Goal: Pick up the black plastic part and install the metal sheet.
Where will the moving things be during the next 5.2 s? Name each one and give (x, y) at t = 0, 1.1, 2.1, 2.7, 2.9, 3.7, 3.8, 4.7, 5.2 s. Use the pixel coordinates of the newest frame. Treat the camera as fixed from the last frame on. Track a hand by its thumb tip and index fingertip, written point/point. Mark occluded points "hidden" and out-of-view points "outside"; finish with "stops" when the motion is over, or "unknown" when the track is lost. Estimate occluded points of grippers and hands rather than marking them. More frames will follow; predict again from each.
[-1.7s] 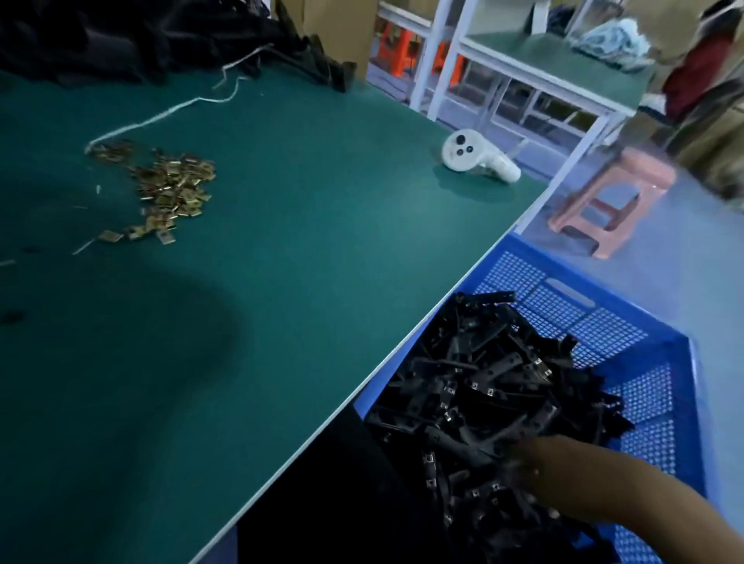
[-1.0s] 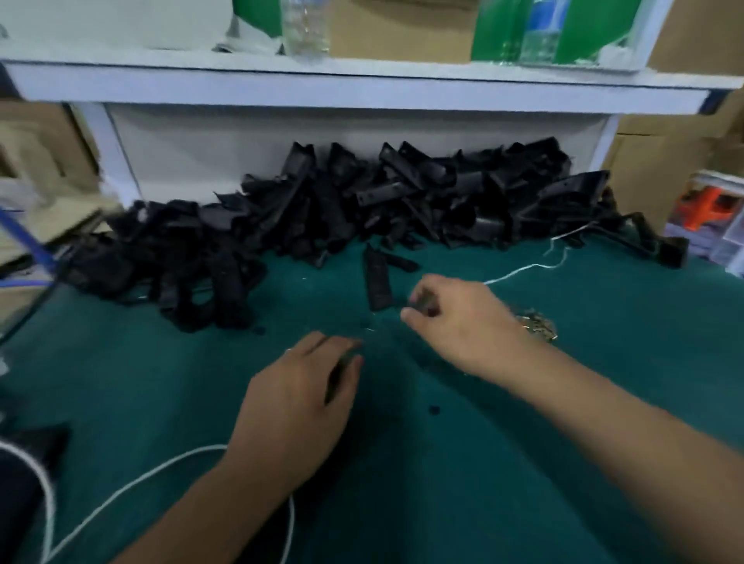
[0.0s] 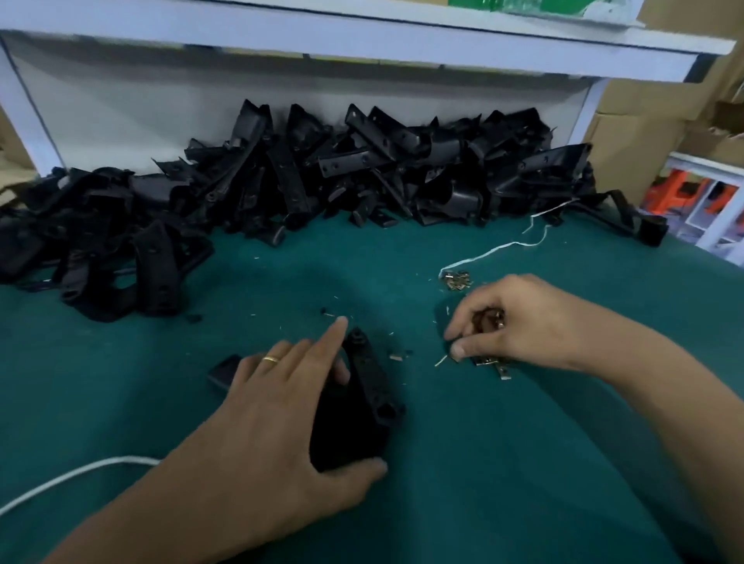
black plastic bracket: (352, 401) (333, 376) (337, 370) (341, 377) (308, 366) (316, 368) (311, 368) (305, 361) (304, 361)
small brass metal clip: hidden hidden (364, 341) (362, 343) (328, 331) (326, 327) (318, 323) stops
small brass metal clip: hidden hidden hidden hidden hidden (443, 303) (437, 305) (408, 300) (377, 328)
left hand: (386, 468)/(347, 301) (400, 429)/(354, 350) (367, 412)/(334, 316) (383, 423)/(349, 319) (358, 398)/(323, 317) (367, 405)/(320, 338) (375, 405)/(321, 350) (368, 398)/(317, 347) (356, 407)/(313, 346)
right hand: (449, 357)/(450, 347) (377, 319)/(368, 332) (368, 341)/(374, 360) (387, 301)/(390, 328) (494, 247)/(483, 269) (443, 300)/(448, 297) (442, 303)/(447, 301) (407, 312)/(398, 301) (374, 339)/(369, 332)

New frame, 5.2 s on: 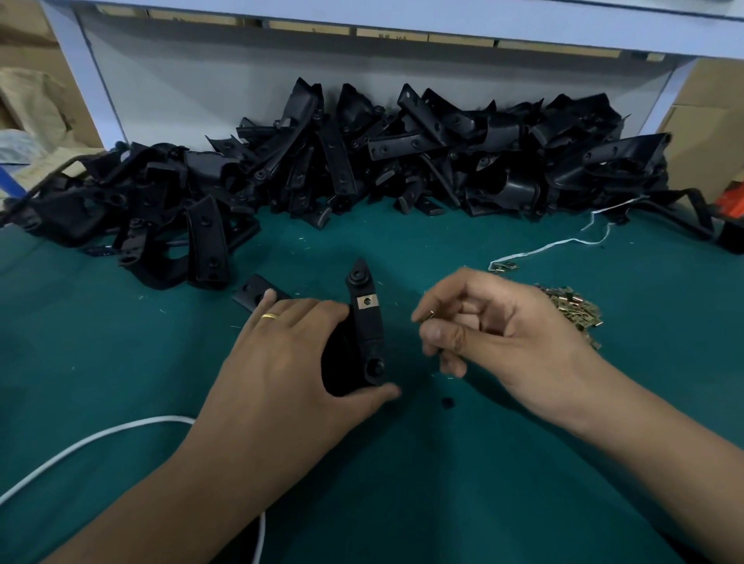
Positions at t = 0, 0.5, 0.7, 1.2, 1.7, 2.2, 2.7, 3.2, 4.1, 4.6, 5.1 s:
black plastic bracket: (353, 343) (359, 326) (326, 311) (299, 307) (341, 314) (349, 311) (353, 314) (354, 320) hidden hidden hidden
small brass metal clip: (367, 301) (375, 295) (334, 272) (300, 267) (352, 277) (357, 274) (364, 279) (365, 285) hidden hidden hidden
small brass metal clip: (430, 315) (394, 355) (379, 372) (385, 374) (401, 309) (384, 325) (384, 328) (382, 335) hidden hidden hidden
left hand: (404, 397)/(360, 329) (387, 386)/(355, 319) (376, 351)/(327, 303) (350, 341)/(295, 301) (382, 361)/(338, 301) (379, 356)/(339, 297) (382, 361)/(340, 301) (384, 367)/(344, 306) unknown
right hand: (427, 326)/(422, 319) (414, 347)/(415, 340) (426, 324)/(429, 327) (392, 378)/(370, 354) (415, 314)/(399, 292) (402, 326)/(396, 318) (401, 332)/(398, 326) (401, 333)/(400, 329) unknown

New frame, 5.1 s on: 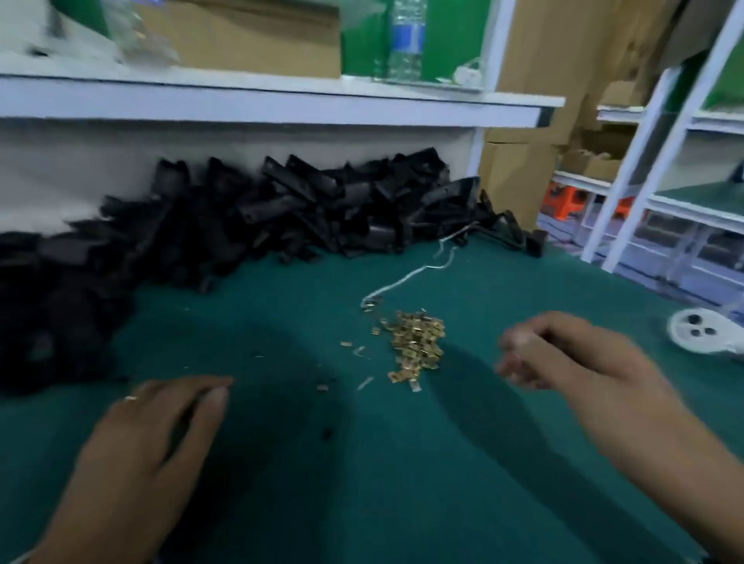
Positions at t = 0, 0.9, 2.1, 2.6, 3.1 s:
black plastic bracket: hidden hidden (294, 323) (286, 368) (277, 417)
black plastic bracket: hidden hidden (162, 371) (122, 385) (122, 385)
left hand: (229, 401)/(236, 375) (241, 395)/(226, 410) (170, 362)/(153, 326) unknown
right hand: (510, 338)/(501, 348) (270, 257)/(280, 194) (291, 297)/(276, 284) unknown

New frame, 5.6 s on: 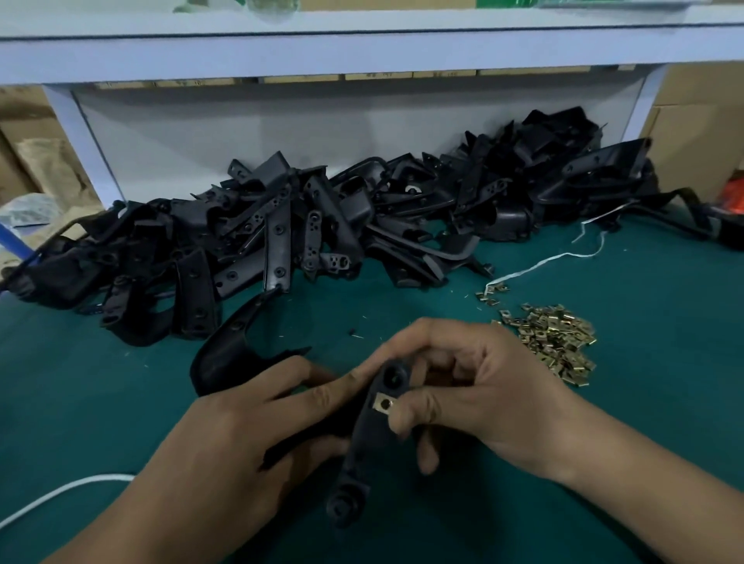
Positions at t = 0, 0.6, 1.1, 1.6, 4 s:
black plastic bracket: (358, 428) (334, 373) (316, 357) (322, 358) hidden
small brass metal clip: (385, 404) (371, 343) (357, 318) (362, 318) hidden
small brass metal clip: hidden hidden (416, 369) (387, 353) hidden
left hand: (330, 448)/(355, 386) (325, 406)/(338, 313) (307, 390)/(315, 300) (314, 389)/(316, 304) unknown
right hand: (388, 399)/(372, 363) (491, 328)/(490, 324) (420, 369)/(426, 365) (403, 361)/(409, 331) unknown

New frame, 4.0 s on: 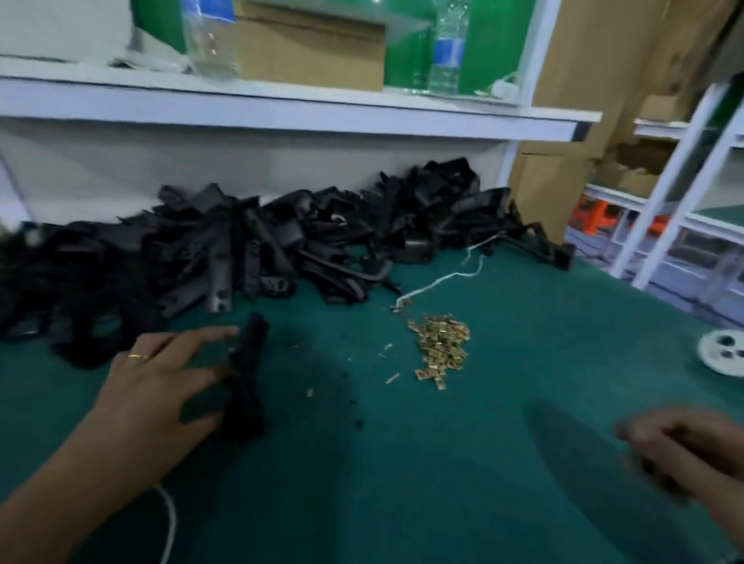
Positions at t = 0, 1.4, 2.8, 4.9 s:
black plastic bracket: hidden (273, 389) (250, 363) hidden
small brass metal clip: hidden (366, 329) (266, 341) hidden

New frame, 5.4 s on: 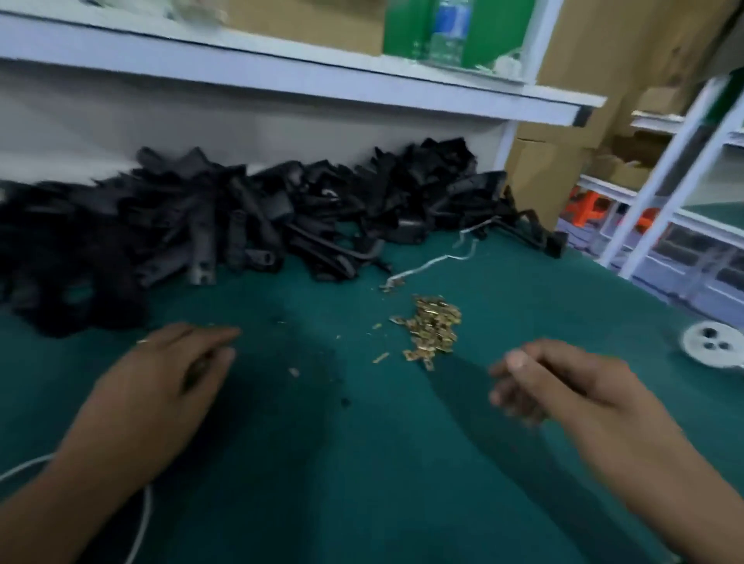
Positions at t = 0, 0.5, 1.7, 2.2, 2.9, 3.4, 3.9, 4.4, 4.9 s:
black plastic bracket: (351, 251) (342, 252) (250, 325) (268, 330) (275, 334) (275, 352) (276, 337) (286, 377) (246, 324)
small brass metal clip: hidden hidden hidden hidden (310, 317) (309, 348) (295, 321) (312, 347) (265, 298)

